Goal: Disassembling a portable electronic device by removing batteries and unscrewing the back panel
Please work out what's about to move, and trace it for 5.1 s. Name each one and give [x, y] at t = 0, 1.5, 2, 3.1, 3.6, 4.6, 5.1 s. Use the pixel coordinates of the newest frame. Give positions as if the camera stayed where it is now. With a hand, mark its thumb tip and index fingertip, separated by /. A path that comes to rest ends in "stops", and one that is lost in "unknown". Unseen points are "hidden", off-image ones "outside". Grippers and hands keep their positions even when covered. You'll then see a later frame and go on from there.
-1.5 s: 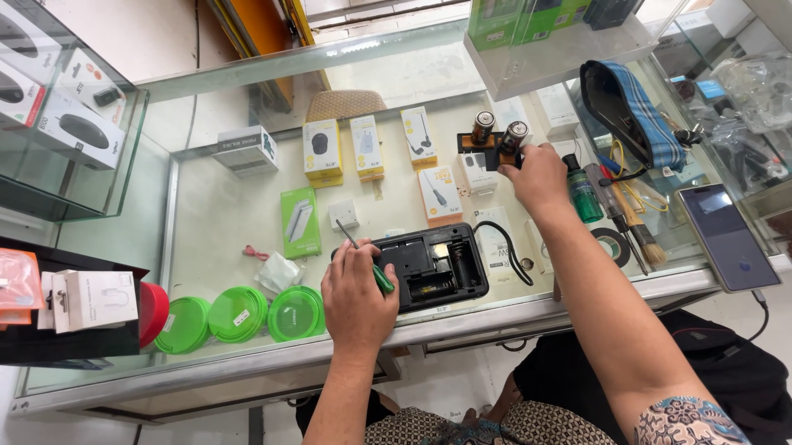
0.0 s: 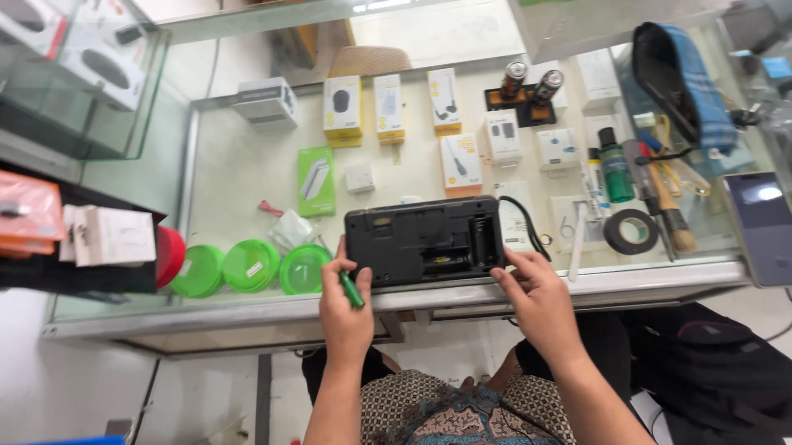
black portable radio: [424, 244] [438, 245] [437, 244] [449, 250] [421, 246] [411, 241] [416, 245]
green-handled screwdriver: [349, 287] [360, 291] [358, 287] [362, 301] [328, 286] [409, 204] [468, 172]
left hand: [367, 271]/[356, 273] [377, 268]/[366, 275] [374, 264]/[365, 270] [382, 288]/[369, 293] [346, 270]/[337, 279] [430, 197]/[432, 198] [486, 175]/[457, 190]
right hand: [497, 273]/[501, 250] [513, 274]/[519, 250] [512, 271]/[516, 250] [523, 281]/[528, 253] [483, 291]/[498, 251] [451, 288]/[474, 196] [454, 288]/[474, 197]

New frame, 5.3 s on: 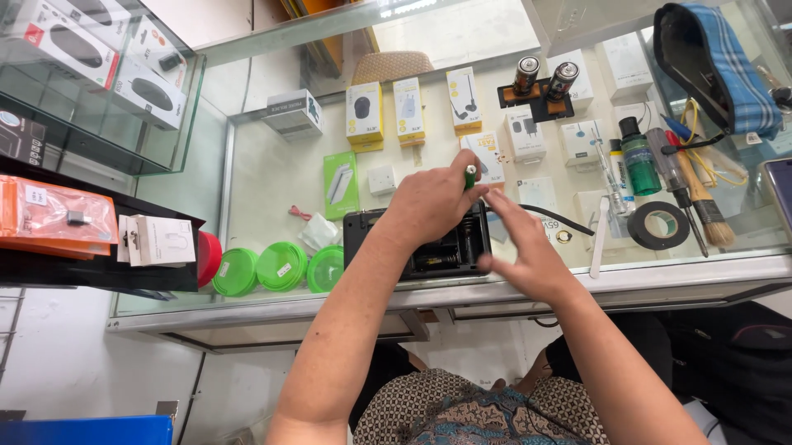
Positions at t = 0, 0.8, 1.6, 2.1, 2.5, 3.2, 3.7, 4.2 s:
black portable radio: [423, 247] [424, 249] [408, 241] [437, 252] [439, 245] [436, 249] [446, 255] [443, 251]
left hand: [485, 189]/[471, 178] [472, 187]/[481, 160] [482, 181]/[472, 181] [482, 184]/[478, 185] [487, 199]/[481, 188] [469, 182]/[467, 195] [480, 181]/[476, 177] [487, 171]/[488, 177]
right hand: [473, 262]/[487, 193] [465, 204]/[466, 202] [472, 203]/[471, 209] [476, 205]/[480, 217] [473, 202]/[482, 219] [472, 203]/[478, 219] [477, 202]/[483, 218] [505, 199]/[495, 196]

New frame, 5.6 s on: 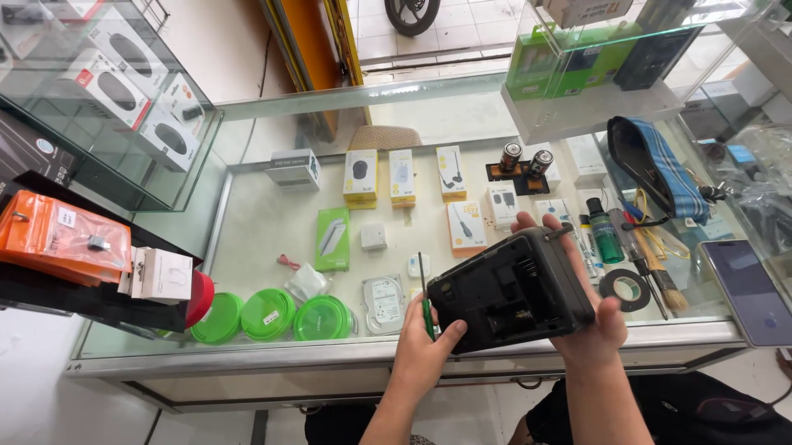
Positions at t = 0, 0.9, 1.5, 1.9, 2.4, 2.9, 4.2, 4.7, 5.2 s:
black portable radio: [510, 294] [508, 291] [502, 287] [499, 288] [496, 289] [499, 298] [460, 296] stops
green-handled screwdriver: [427, 309] [425, 294] [441, 275] [450, 260] [446, 268] [433, 275] [371, 319] [348, 332] [351, 331]
gray-handled screwdriver: [634, 251] [634, 251] [634, 251] [634, 251] [634, 251] [634, 251] [634, 251] [635, 241] [626, 222]
left hand: [461, 320]/[439, 307] [430, 299]/[426, 310] [418, 286]/[433, 271] [420, 272]/[428, 262] [433, 275]/[430, 283] [425, 285]/[422, 271] [399, 332]/[374, 338] [368, 332]/[376, 328] [360, 343]/[370, 349]
right hand: [603, 296]/[545, 221] [493, 236]/[470, 233] [490, 239]/[459, 224] [483, 241]/[452, 244] [479, 239]/[453, 243] [479, 242]/[447, 248] [526, 261]/[525, 284] [632, 260]/[632, 263] [624, 243]/[639, 251]

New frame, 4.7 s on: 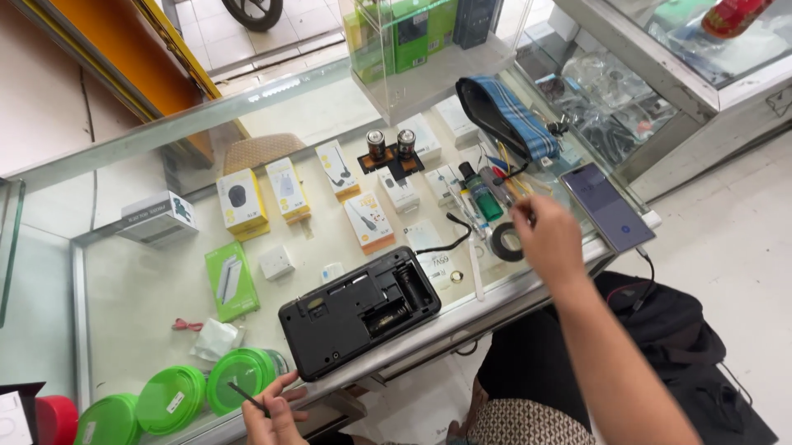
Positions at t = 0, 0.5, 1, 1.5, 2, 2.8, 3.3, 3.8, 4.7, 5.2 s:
black portable radio: [359, 311] [359, 311] [359, 311] [359, 311] [359, 311] [360, 313] [372, 316] [372, 315] [380, 322] [386, 318]
green-handled screwdriver: [251, 399] [255, 397] [352, 365] [450, 332] [516, 187] [524, 222] stops
gray-handled screwdriver: [507, 195] [497, 179] [435, 324] [415, 388] [350, 405] [249, 312] [360, 217] [409, 226] [413, 217] [406, 227]
left hand: [273, 391]/[289, 377] [269, 406]/[286, 404] [425, 360]/[436, 332] [449, 393]/[442, 411] [341, 397]/[369, 369] [222, 304]/[240, 282] [359, 214]/[375, 211] [414, 231]/[414, 219] [411, 242]/[402, 231] [403, 230]/[386, 243]
right hand: [509, 216]/[510, 218] [500, 199]/[515, 203] [457, 354]/[459, 344] [448, 345]/[435, 344] [522, 200]/[529, 210] [403, 339]/[401, 250] [395, 349]/[416, 247] [397, 346]/[421, 246] [406, 343]/[401, 261] [393, 270]/[411, 234]

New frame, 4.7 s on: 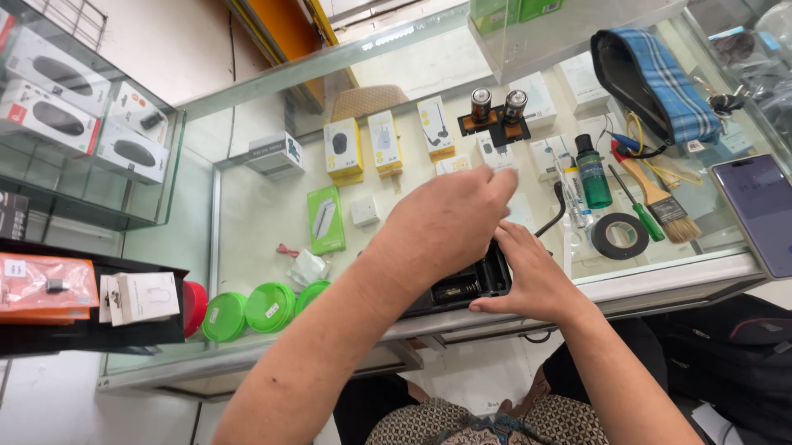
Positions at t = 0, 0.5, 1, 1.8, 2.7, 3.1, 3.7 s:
gray-handled screwdriver: [501, 185] [492, 195] [481, 205] [487, 186] [479, 201] [469, 202] [485, 201]
left hand: [494, 212]/[487, 199] [488, 198]/[467, 208] [488, 180]/[511, 165] [515, 188]/[500, 166] [471, 188]/[499, 166] [484, 202]/[475, 168] [483, 181]/[501, 153]
right hand: [470, 311]/[481, 229] [470, 237]/[497, 204] [485, 206]/[469, 201] [478, 211]/[483, 185] [483, 214]/[463, 202] [466, 222]/[470, 226] [492, 208]/[477, 206]

